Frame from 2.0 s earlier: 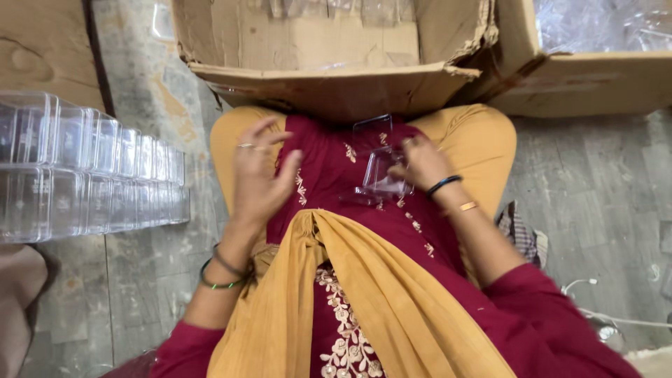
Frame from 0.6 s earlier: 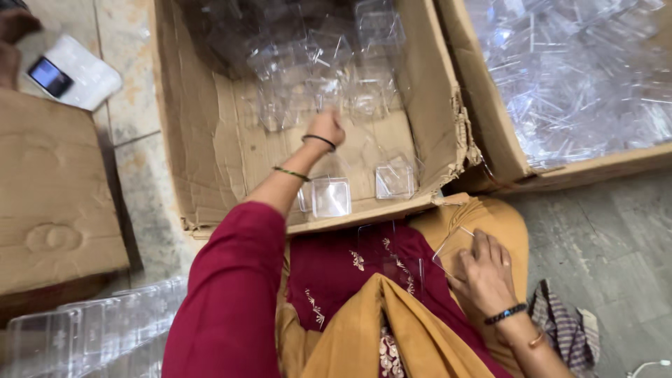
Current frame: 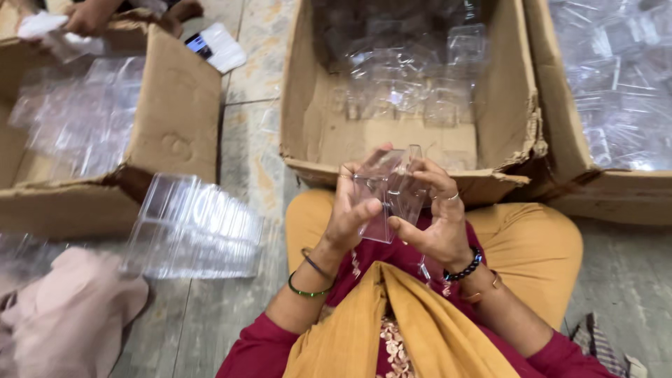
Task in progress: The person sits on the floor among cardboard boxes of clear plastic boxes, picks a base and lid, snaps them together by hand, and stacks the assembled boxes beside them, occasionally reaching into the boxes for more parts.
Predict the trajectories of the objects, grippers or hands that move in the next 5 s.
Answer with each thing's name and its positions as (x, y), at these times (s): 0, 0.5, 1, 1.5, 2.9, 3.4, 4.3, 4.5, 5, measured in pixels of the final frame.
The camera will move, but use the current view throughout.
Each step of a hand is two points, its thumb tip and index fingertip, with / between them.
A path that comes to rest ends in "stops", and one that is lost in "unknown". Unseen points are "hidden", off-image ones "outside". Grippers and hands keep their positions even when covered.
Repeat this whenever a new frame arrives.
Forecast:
clear plastic lid: (407, 187) (399, 253) (384, 278) (358, 267) (345, 274) (333, 235) (233, 300) stops
clear plastic box base: (375, 195) (369, 248) (354, 279) (338, 258) (336, 273) (328, 235) (232, 302) stops
clear plastic lid: hidden hidden hidden hidden hidden (438, 279) (438, 279) (433, 269) (466, 259)
left hand: (377, 205)/(368, 160) (383, 268)/(355, 178) (387, 291)/(361, 214) (361, 263)/(342, 191) (350, 251)/(341, 202) (344, 228)/(336, 212) (240, 291)/(243, 326) (272, 293)/(256, 319) (391, 168)/(383, 158)
right hand: (396, 220)/(424, 171) (393, 275)/(412, 214) (386, 290)/(393, 228) (378, 280)/(377, 219) (371, 272)/(369, 208) (356, 263)/(353, 223) (455, 233)/(465, 215) (437, 260)/(444, 229) (496, 269)/(495, 256)

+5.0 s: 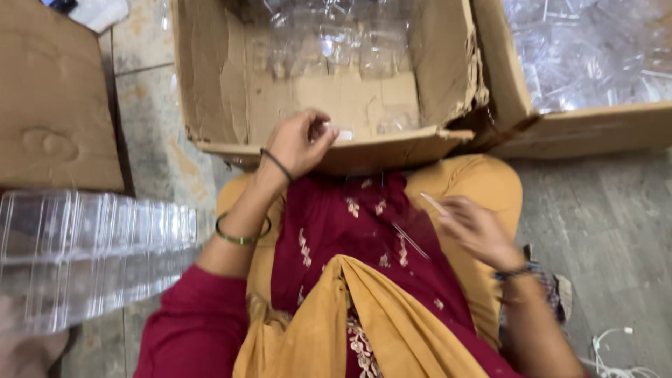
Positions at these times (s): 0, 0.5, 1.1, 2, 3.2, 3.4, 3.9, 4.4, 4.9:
clear plastic lid: (420, 223) (483, 187) (483, 188) (376, 376) (177, 315) (162, 306) stops
clear plastic box base: hidden hidden (341, 40) (330, 315) (178, 319) (163, 311) stops
clear plastic lid: hidden hidden hidden hidden hidden hidden (360, 232) (483, 200) (472, 206)
clear plastic box base: hidden (328, 134) (328, 134) (328, 134) (328, 134) (328, 134) (328, 134) (328, 134) (338, 153)
left hand: (331, 133)/(321, 121) (390, 126)/(378, 101) (329, 52)/(333, 26) (340, 280)/(317, 188) (186, 313)/(190, 306) (158, 303)/(176, 299) (199, 297)/(217, 291) (309, 96)/(295, 72) (318, 151)/(307, 136)
right hand: (448, 222)/(446, 208) (456, 217)/(493, 188) (453, 206)/(486, 175) (354, 277)/(369, 205) (337, 238)/(335, 193) (357, 214)/(359, 180) (369, 245)/(356, 212) (483, 204)/(479, 181) (457, 212)/(484, 188)

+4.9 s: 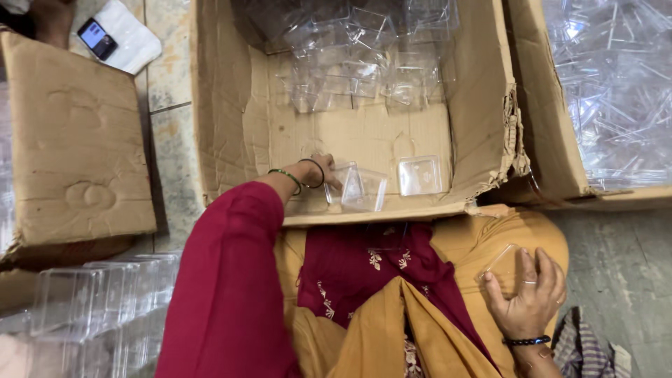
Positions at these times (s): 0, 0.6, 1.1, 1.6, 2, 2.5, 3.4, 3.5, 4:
clear plastic lid: (506, 271) (507, 274) (508, 273) (504, 271) (502, 274) (509, 275) (344, 355) (341, 373) (314, 359)
clear plastic box base: (361, 189) (378, 180) (381, 172) (366, 136) (377, 123) (385, 282) (300, 341) (306, 361) (301, 349)
clear plastic box base: (419, 175) (419, 175) (424, 176) (365, 164) (344, 170) (391, 254) stops
left hand: (341, 188)/(330, 169) (342, 147)/(355, 145) (397, 191)/(405, 191) (363, 147)/(366, 143) (342, 115)/(337, 113) (363, 257)/(365, 240) outside/(286, 270) outside/(297, 288) (312, 363)/(294, 281)
right hand: (488, 275)/(521, 253) (490, 276)/(524, 255) (490, 276)/(523, 254) (490, 274)/(520, 253) (484, 273)/(517, 251) (485, 287)/(521, 254) (345, 372)/(351, 315) outside/(348, 336) (344, 377)/(335, 307)

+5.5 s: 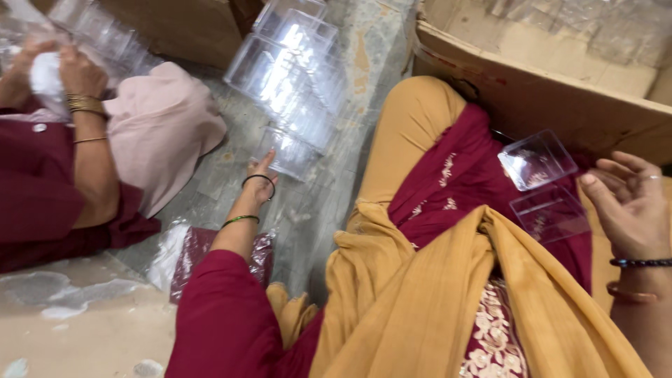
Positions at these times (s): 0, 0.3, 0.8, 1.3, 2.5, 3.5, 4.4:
clear plastic box base: (537, 161) (537, 161) (515, 144) outside (579, 39) (572, 37) (601, 29)
left hand: (271, 145)/(270, 149) (263, 150)/(263, 161) (420, 163)/(418, 133) (651, 44)/outside (581, 68)/(579, 34) (575, 63)/(568, 32) (603, 54)/(599, 19)
right hand: (584, 179)/(611, 159) (595, 180)/(616, 168) (541, 161)/(539, 158) outside outside outside outside

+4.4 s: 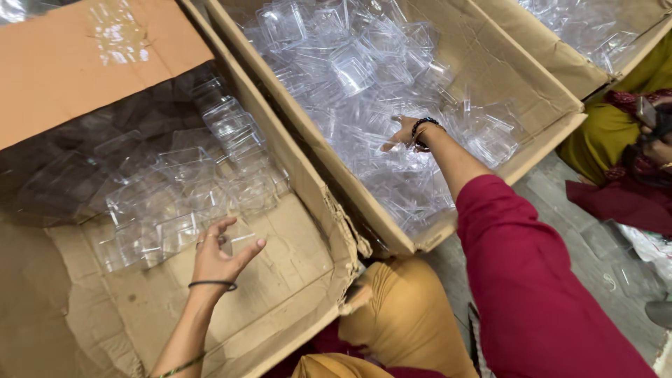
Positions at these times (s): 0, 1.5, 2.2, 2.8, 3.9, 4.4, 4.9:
clear plastic box base: (237, 240) (208, 231) (218, 230) (212, 223) (210, 230) (226, 232) (232, 235)
left hand: (260, 245)/(229, 221) (233, 232)/(203, 219) (245, 230)/(213, 213) (236, 225)/(203, 210) (233, 231)/(201, 220) (246, 237)/(220, 222) (256, 238)/(227, 220)
right hand: (388, 149)/(396, 119) (375, 206)/(372, 156) (389, 195)/(388, 161) (410, 186)/(404, 157) (362, 139)/(369, 136) (304, 141)/(309, 104) (305, 138)/(306, 119)

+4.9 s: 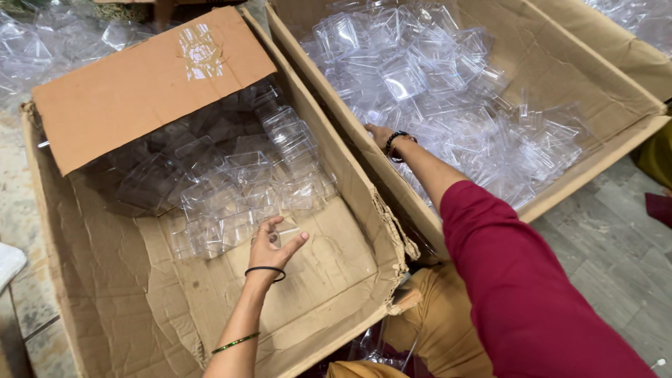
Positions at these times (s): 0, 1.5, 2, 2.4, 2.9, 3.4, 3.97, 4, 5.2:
clear plastic box base: (284, 233) (215, 327) outside outside outside outside outside outside outside
clear plastic lid: hidden (386, 377) outside outside outside outside outside outside outside
left hand: (305, 237)/(279, 219) (193, 335)/(166, 293) outside outside outside outside outside outside outside
right hand: (354, 144)/(356, 126) outside/(398, 364) outside outside outside outside outside outside outside/(339, 370)

